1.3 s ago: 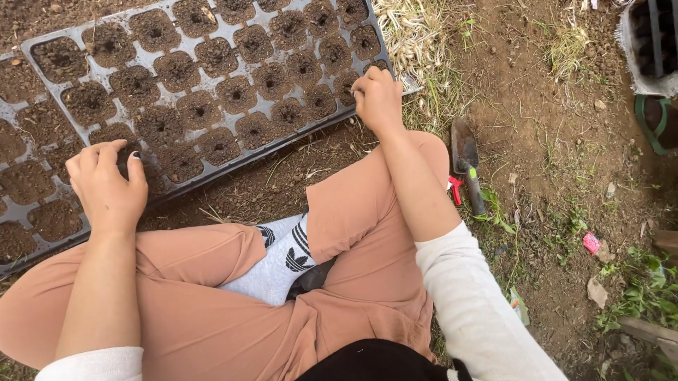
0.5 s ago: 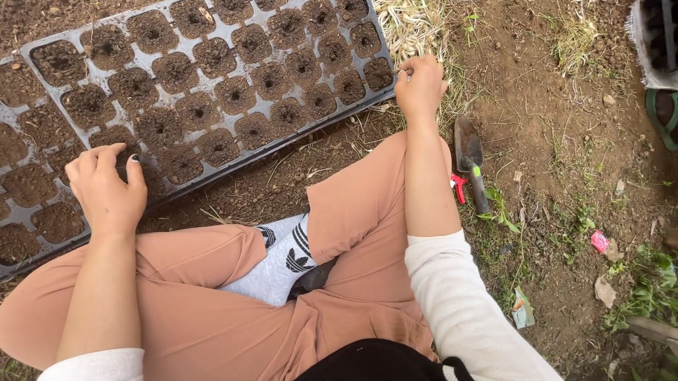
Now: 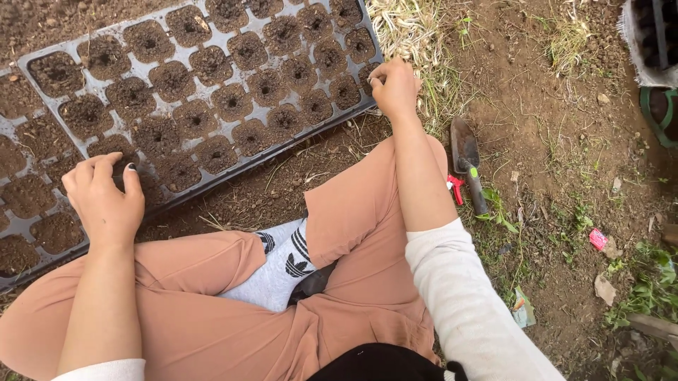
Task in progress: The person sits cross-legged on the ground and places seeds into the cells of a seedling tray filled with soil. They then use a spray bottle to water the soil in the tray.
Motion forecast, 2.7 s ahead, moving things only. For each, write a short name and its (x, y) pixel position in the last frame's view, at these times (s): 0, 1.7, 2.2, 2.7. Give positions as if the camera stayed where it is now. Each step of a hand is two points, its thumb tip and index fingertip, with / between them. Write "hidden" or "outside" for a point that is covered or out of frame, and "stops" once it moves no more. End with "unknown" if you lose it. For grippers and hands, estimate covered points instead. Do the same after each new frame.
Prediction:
left hand: (128, 170)/(119, 156) (286, 262)/(289, 234) unknown
right hand: (378, 78)/(374, 83) (342, 106)/(336, 102) (342, 138)/(334, 137) (336, 141)/(328, 139)

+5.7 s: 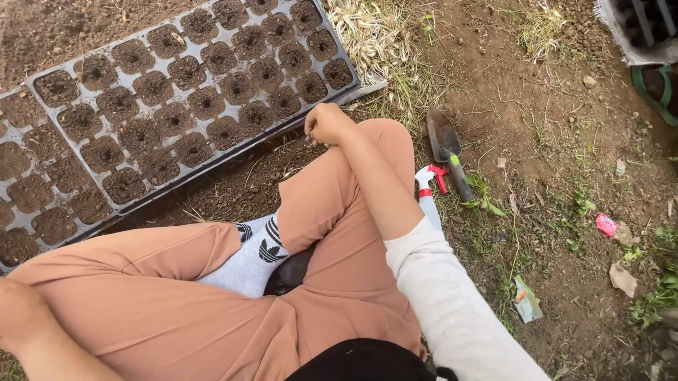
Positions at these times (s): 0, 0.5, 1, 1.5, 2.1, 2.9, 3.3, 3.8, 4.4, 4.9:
white spray bottle with red trigger: (428, 204) (428, 204) (420, 231) (417, 235) outside outside outside outside outside outside
right hand: (315, 135)/(306, 136) (437, 152)/(449, 139) (423, 193)/(458, 189) (466, 147)/(483, 126) outside/(6, 173) outside/(11, 154) outside/(7, 157) outside/(2, 156) outside outside

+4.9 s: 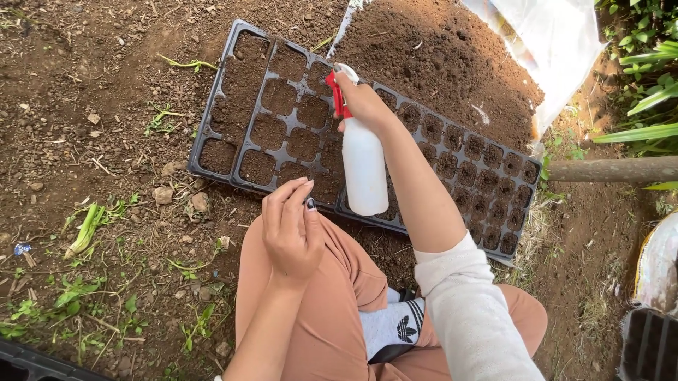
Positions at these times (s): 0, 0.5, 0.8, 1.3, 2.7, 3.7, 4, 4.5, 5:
white spray bottle with red trigger: (362, 153) (363, 155) (363, 155) (339, 141) (343, 160) (338, 168) (338, 166) (340, 170) (355, 183)
left hand: (311, 207)/(312, 184) (311, 208)/(313, 186) (312, 208)/(314, 185) (315, 207)/(317, 186) (303, 205)/(267, 175) (302, 205)/(281, 176) stops
right hand: (340, 73)/(335, 105) (339, 77)/(336, 110) (339, 73)/(335, 104) (312, 55)/(304, 87) (300, 85)/(305, 118) (293, 91)/(300, 125) (291, 94)/(299, 125) (301, 93)/(305, 127) (320, 105)/(317, 135)

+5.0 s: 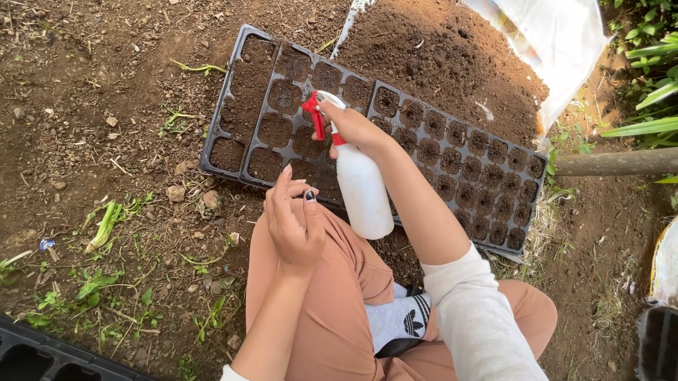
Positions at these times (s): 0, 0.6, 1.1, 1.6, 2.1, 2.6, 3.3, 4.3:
white spray bottle with red trigger: (358, 177) (366, 184) (365, 183) (384, 187) (387, 190) (390, 191) (393, 197) (390, 219)
right hand: (321, 102)/(320, 132) (336, 108)/(334, 141) (335, 107)/(334, 140) (361, 107)/(354, 141) (367, 112)/(361, 146) (364, 116)/(361, 148) (361, 127)/(357, 156) (352, 155)/(357, 179)

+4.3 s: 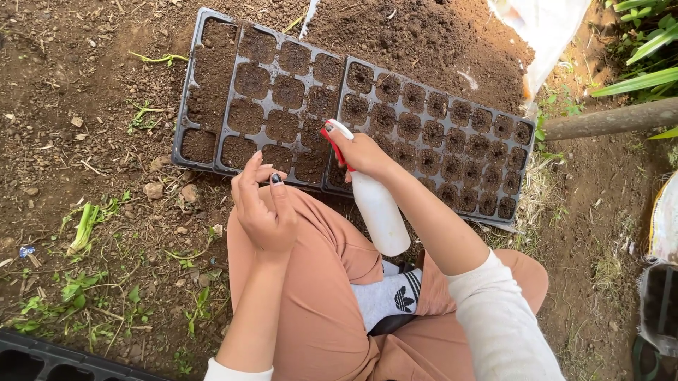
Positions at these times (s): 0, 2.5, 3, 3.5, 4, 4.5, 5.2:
white spray bottle with red trigger: (373, 199) (337, 171) (331, 165) (331, 174) (332, 173) (332, 180) (336, 187)
right hand: (330, 136)/(338, 161) (273, 115)/(286, 140) (266, 107)/(279, 135) (263, 114)/(288, 143) (264, 111)/(285, 142) (258, 139)/(288, 164) (263, 148)/(293, 170)

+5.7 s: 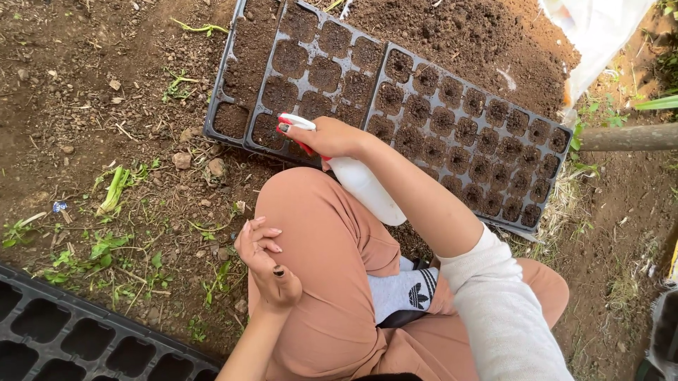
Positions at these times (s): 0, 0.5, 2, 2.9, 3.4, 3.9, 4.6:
white spray bottle with red trigger: (356, 179) (369, 181) (385, 201) (388, 205) (403, 221) (407, 225) (406, 227)
left hand: (280, 268)/(249, 220) (281, 266)/(249, 220) (287, 254)/(259, 216) (286, 253)/(263, 214) (284, 254)/(261, 216) (286, 254)/(260, 218) (290, 255)/(263, 219)
right hand: (290, 133)/(310, 153) (306, 137)/(321, 156) (316, 151)/(336, 177) (325, 151)/(345, 176) (349, 165)/(363, 187) (356, 167)/(368, 191) (354, 169)/(368, 193)

